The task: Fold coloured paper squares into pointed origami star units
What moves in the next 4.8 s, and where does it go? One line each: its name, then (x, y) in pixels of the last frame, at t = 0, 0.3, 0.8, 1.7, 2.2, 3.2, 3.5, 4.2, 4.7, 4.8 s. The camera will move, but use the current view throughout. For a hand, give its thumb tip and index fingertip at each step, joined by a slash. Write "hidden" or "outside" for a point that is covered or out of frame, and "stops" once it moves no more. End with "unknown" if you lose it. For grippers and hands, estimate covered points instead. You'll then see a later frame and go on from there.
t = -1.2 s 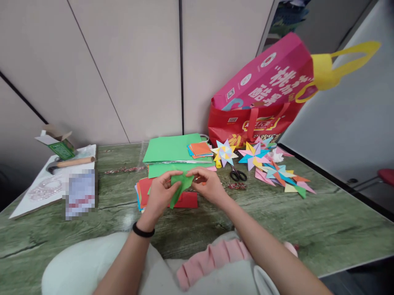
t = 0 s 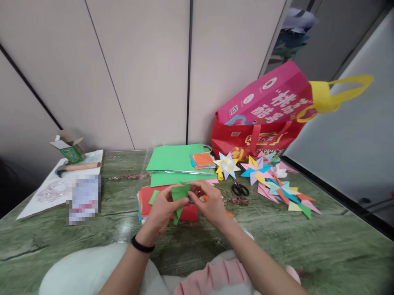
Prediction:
left hand: (191, 200)/(188, 189) (190, 199)/(189, 191) (189, 195)/(189, 189) (189, 194)/(187, 193) (190, 193)/(186, 195) (192, 200)/(188, 201) (191, 198)/(188, 198) (188, 195)/(184, 189) stops
right hand: (191, 193)/(188, 186) (191, 195)/(187, 185) (191, 194)/(187, 185) (191, 194)/(180, 183) (191, 187)/(189, 193) (189, 192)/(190, 200) (188, 193)/(191, 201) (190, 195)/(192, 198) (188, 195)/(191, 194) (187, 196)/(190, 195)

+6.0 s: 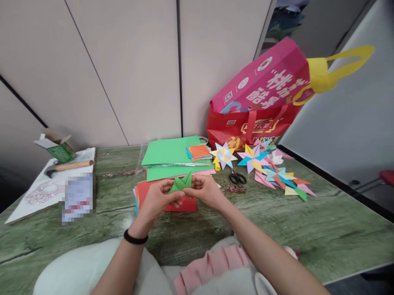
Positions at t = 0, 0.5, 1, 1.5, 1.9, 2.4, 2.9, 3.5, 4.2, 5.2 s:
green folded origami star unit: (181, 184) (181, 188) (186, 187) (190, 190) (193, 191) (187, 185) (188, 178) (214, 160) (206, 169) (210, 174)
green paper square: (157, 193) (157, 193) (157, 193) (157, 193) (157, 193) (157, 193) (157, 193) (157, 193) (158, 194) (189, 176)
left hand: (187, 193)/(182, 187) (185, 195)/(180, 197) (190, 198)/(182, 201) (196, 199)/(192, 211) (202, 204)/(200, 217) (195, 194)/(195, 207) (194, 191)/(195, 197) (184, 191)/(186, 191) (167, 207)/(178, 185) (185, 191)/(190, 170)
right hand: (182, 192)/(186, 189) (182, 194)/(183, 190) (182, 192)/(184, 191) (184, 185)/(187, 190) (185, 184)/(190, 192) (185, 182)/(191, 188) (190, 176)/(196, 183) (211, 161)/(210, 169) (204, 165)/(202, 169) (195, 169)/(184, 185)

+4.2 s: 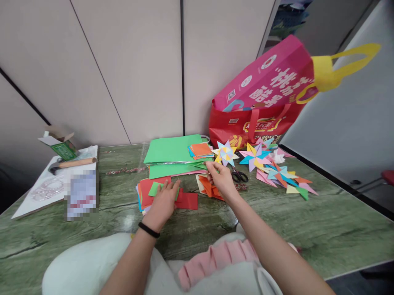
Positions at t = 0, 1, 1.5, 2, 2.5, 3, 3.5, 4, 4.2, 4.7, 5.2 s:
green paper square: (161, 190) (195, 172) (199, 176) (198, 180) (195, 185) (192, 182) (191, 191) (184, 176) (185, 172) (191, 171) (193, 172)
left hand: (170, 204)/(180, 182) (187, 188)/(192, 167) (206, 206)/(207, 175) (203, 200)/(203, 181) (182, 176)/(171, 164) (186, 181)/(178, 168) (188, 189)/(183, 178) (177, 175)/(176, 183) (179, 175)/(174, 184) (184, 176)/(184, 173) (189, 180)/(186, 177)
right hand: (206, 163)/(204, 167) (197, 167)/(186, 182) (196, 167)/(192, 177) (193, 175)/(192, 177) (189, 184)/(182, 180) (190, 186)/(182, 183) (188, 189)/(185, 185) (192, 181)/(189, 171) (179, 197)/(177, 193) (188, 182)/(186, 185) (188, 179)/(194, 173)

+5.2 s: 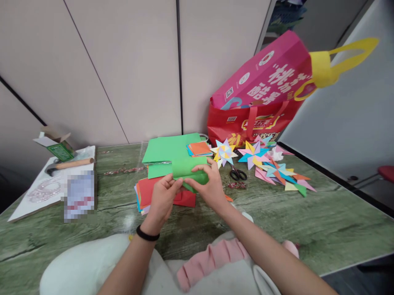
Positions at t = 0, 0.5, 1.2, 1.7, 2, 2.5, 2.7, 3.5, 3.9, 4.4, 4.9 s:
left hand: (187, 179)/(184, 176) (187, 180)/(184, 173) (186, 179)/(183, 176) (184, 178)/(181, 178) (183, 178)/(181, 179) (183, 178)/(181, 179) (181, 176)/(183, 177) (182, 178)/(183, 179) (182, 178)/(185, 181) (185, 179)/(185, 183) (189, 181)/(182, 191)

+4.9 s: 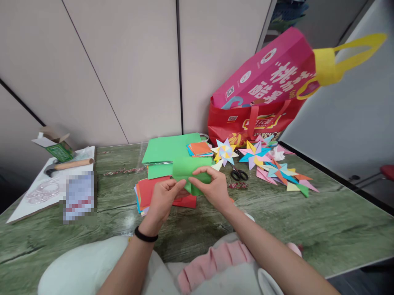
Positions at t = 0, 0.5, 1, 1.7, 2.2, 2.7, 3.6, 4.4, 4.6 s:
green paper square: (191, 174) (191, 174) (192, 173) (193, 174) (190, 184) (186, 191) (187, 195) stops
left hand: (190, 182)/(183, 192) (194, 186)/(189, 194) (198, 189)/(187, 197) (197, 189)/(194, 192) (185, 179)/(182, 189) (183, 179)/(183, 186) (184, 180)/(186, 182) (191, 189)/(189, 183) (191, 189)/(190, 184)
right hand: (191, 178)/(194, 176) (191, 178)/(194, 176) (192, 177)/(195, 175) (192, 177)/(196, 174) (193, 175)/(195, 171) (190, 179)/(188, 167) (188, 181)/(186, 176) (188, 187)/(191, 182) (188, 188)/(191, 183)

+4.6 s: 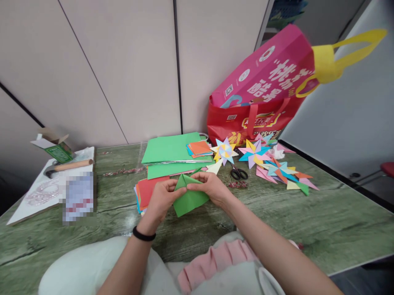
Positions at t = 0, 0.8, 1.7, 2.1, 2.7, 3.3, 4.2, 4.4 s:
green paper square: (188, 195) (187, 196) (188, 195) (188, 195) (189, 202) (192, 205) (188, 202) (188, 202)
left hand: (190, 188)/(189, 184) (188, 185)/(188, 183) (190, 186)/(189, 182) (190, 186)/(188, 182) (193, 193)/(190, 192) (196, 196)/(192, 197) (191, 191)/(188, 187) (190, 191)/(188, 186)

